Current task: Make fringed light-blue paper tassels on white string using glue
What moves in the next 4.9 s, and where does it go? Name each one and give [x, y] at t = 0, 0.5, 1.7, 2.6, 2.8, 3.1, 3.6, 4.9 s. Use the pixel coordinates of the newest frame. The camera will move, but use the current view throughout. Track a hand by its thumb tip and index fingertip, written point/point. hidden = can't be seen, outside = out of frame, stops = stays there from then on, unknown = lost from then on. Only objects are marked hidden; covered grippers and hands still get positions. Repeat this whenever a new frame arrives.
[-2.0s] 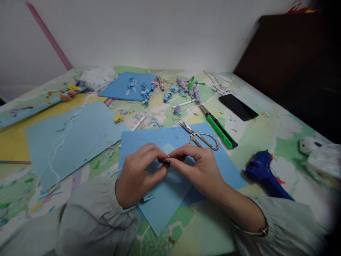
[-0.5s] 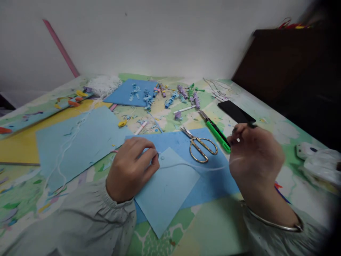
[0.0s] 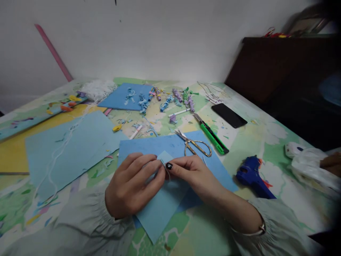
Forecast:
fringed light-blue paper strip: hidden [164, 159] [151, 169] [146, 192] [147, 192] [148, 188] [147, 193] [158, 195]
short white string: [168, 174] [171, 175] [200, 158] [201, 160] [202, 160] [201, 159] [201, 159] [203, 164]
left hand: [158, 172]/[165, 173] [161, 172]/[167, 167] [165, 168]/[162, 168] [169, 171]/[164, 174] [168, 170]/[163, 175] [166, 165]/[162, 172] [169, 170]/[163, 171] [168, 171]/[163, 176]
right hand: [167, 165]/[164, 179] [170, 165]/[169, 176] [167, 166]/[165, 172] [166, 172]/[167, 175] [165, 174]/[166, 175] [167, 171]/[164, 171] [171, 170]/[169, 172] [170, 173]/[169, 180]

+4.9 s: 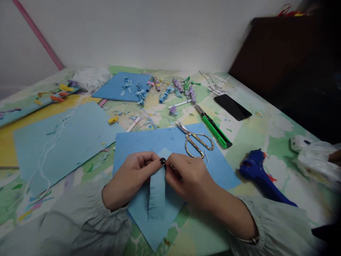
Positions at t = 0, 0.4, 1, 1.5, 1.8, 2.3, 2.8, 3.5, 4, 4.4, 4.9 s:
fringed light-blue paper strip: [157, 191] [157, 188] [157, 187] [157, 186] [155, 188] [155, 186] [153, 187] [158, 186] [160, 185] stops
short white string: [206, 158] [206, 158] [207, 157] [174, 162] [174, 163] [178, 163] [177, 163] [175, 165] [175, 163] [173, 164] [176, 165]
left hand: [167, 165]/[163, 170] [165, 167]/[161, 172] [165, 166]/[162, 170] [162, 165]/[162, 164] [161, 167]/[163, 165] [165, 167]/[164, 164] [165, 168]/[163, 166] [164, 166]/[162, 164] [162, 164]/[159, 163] [162, 162]/[163, 159] [160, 163]/[164, 159]
right hand: [170, 167]/[169, 174] [169, 165]/[168, 173] [168, 166]/[166, 168] [169, 166]/[165, 168] [169, 167]/[166, 168] [170, 167]/[171, 170] [169, 167]/[167, 169] [167, 167]/[165, 166] [166, 169]/[166, 168] [164, 170]/[167, 174] [165, 172]/[171, 179]

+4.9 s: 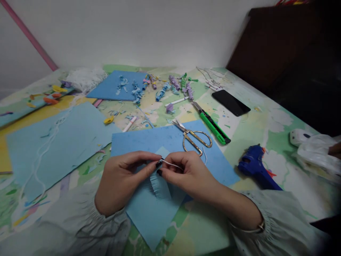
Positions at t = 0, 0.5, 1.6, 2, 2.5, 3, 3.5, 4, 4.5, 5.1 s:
short white string: [173, 164] [172, 164] [179, 163] [180, 163] [163, 167] [163, 164] [164, 164] [173, 169] [175, 166] [175, 166]
left hand: [157, 162]/[161, 158] [157, 162]/[160, 159] [160, 166]/[160, 161] [162, 166]/[162, 164] [160, 166]/[159, 162] [156, 169]/[162, 163] [158, 170]/[163, 164] [157, 171]/[165, 164] [158, 168]/[165, 161] [155, 169]/[166, 163]
right hand: [162, 172]/[168, 179] [161, 171]/[169, 179] [164, 165]/[166, 167] [166, 166]/[167, 167] [166, 168]/[165, 172] [168, 168]/[168, 171] stops

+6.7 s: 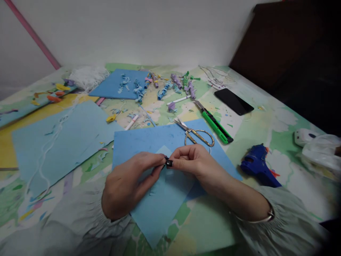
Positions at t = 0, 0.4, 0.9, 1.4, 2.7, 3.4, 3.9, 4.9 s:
fringed light-blue paper strip: [155, 186] [155, 190] [163, 166] hidden [162, 168] [159, 186] [146, 179] [142, 164]
short white string: [208, 149] [188, 179] [187, 177] [217, 159] [177, 164] [179, 160] [174, 157] [184, 163]
left hand: [158, 168]/[167, 160] [152, 177]/[170, 164] [162, 168]/[171, 161] [163, 167]/[169, 163] [162, 162]/[155, 157] [162, 161]/[155, 156] [162, 158]/[154, 157] [160, 159]/[154, 157]
right hand: [166, 165]/[170, 167] [167, 167]/[170, 167] [167, 164]/[168, 163] [169, 163]/[166, 165] [170, 168]/[166, 170] [165, 162]/[170, 165] [167, 161]/[169, 162] [169, 162]/[165, 158]

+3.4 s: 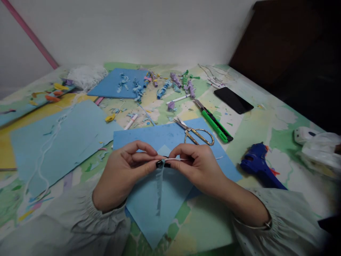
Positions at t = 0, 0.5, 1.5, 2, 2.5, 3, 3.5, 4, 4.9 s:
fringed light-blue paper strip: [159, 185] [146, 179] [142, 164] [141, 162] [141, 161] [142, 162] [142, 162] [145, 164] [147, 162]
right hand: [165, 161]/[170, 164] [166, 160]/[168, 161] [169, 161]/[165, 157] [172, 163]/[164, 162] [171, 161]/[164, 163] [170, 162]/[165, 164] [166, 164]/[164, 163] [168, 166]/[167, 167] [167, 164]/[166, 165]

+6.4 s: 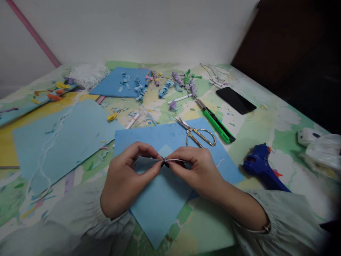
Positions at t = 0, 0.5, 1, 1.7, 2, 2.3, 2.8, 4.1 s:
fringed light-blue paper strip: [147, 162] [150, 163] [153, 164] [155, 164] [154, 168] [154, 170] [150, 168] hidden
short white string: [176, 160] [176, 164] [175, 168] [176, 165] [176, 165] [176, 162] [175, 159] hidden
left hand: [159, 160]/[157, 156] [163, 165]/[160, 159] [165, 169]/[163, 166] [166, 170]/[164, 165] [167, 174]/[167, 178] [168, 175]/[167, 181] [163, 165]/[167, 170] unknown
right hand: [169, 163]/[163, 164] [167, 171]/[166, 171] [165, 176]/[166, 177] [165, 177]/[168, 177] [165, 184]/[169, 179] [166, 182]/[174, 173] [168, 166]/[168, 167] unknown

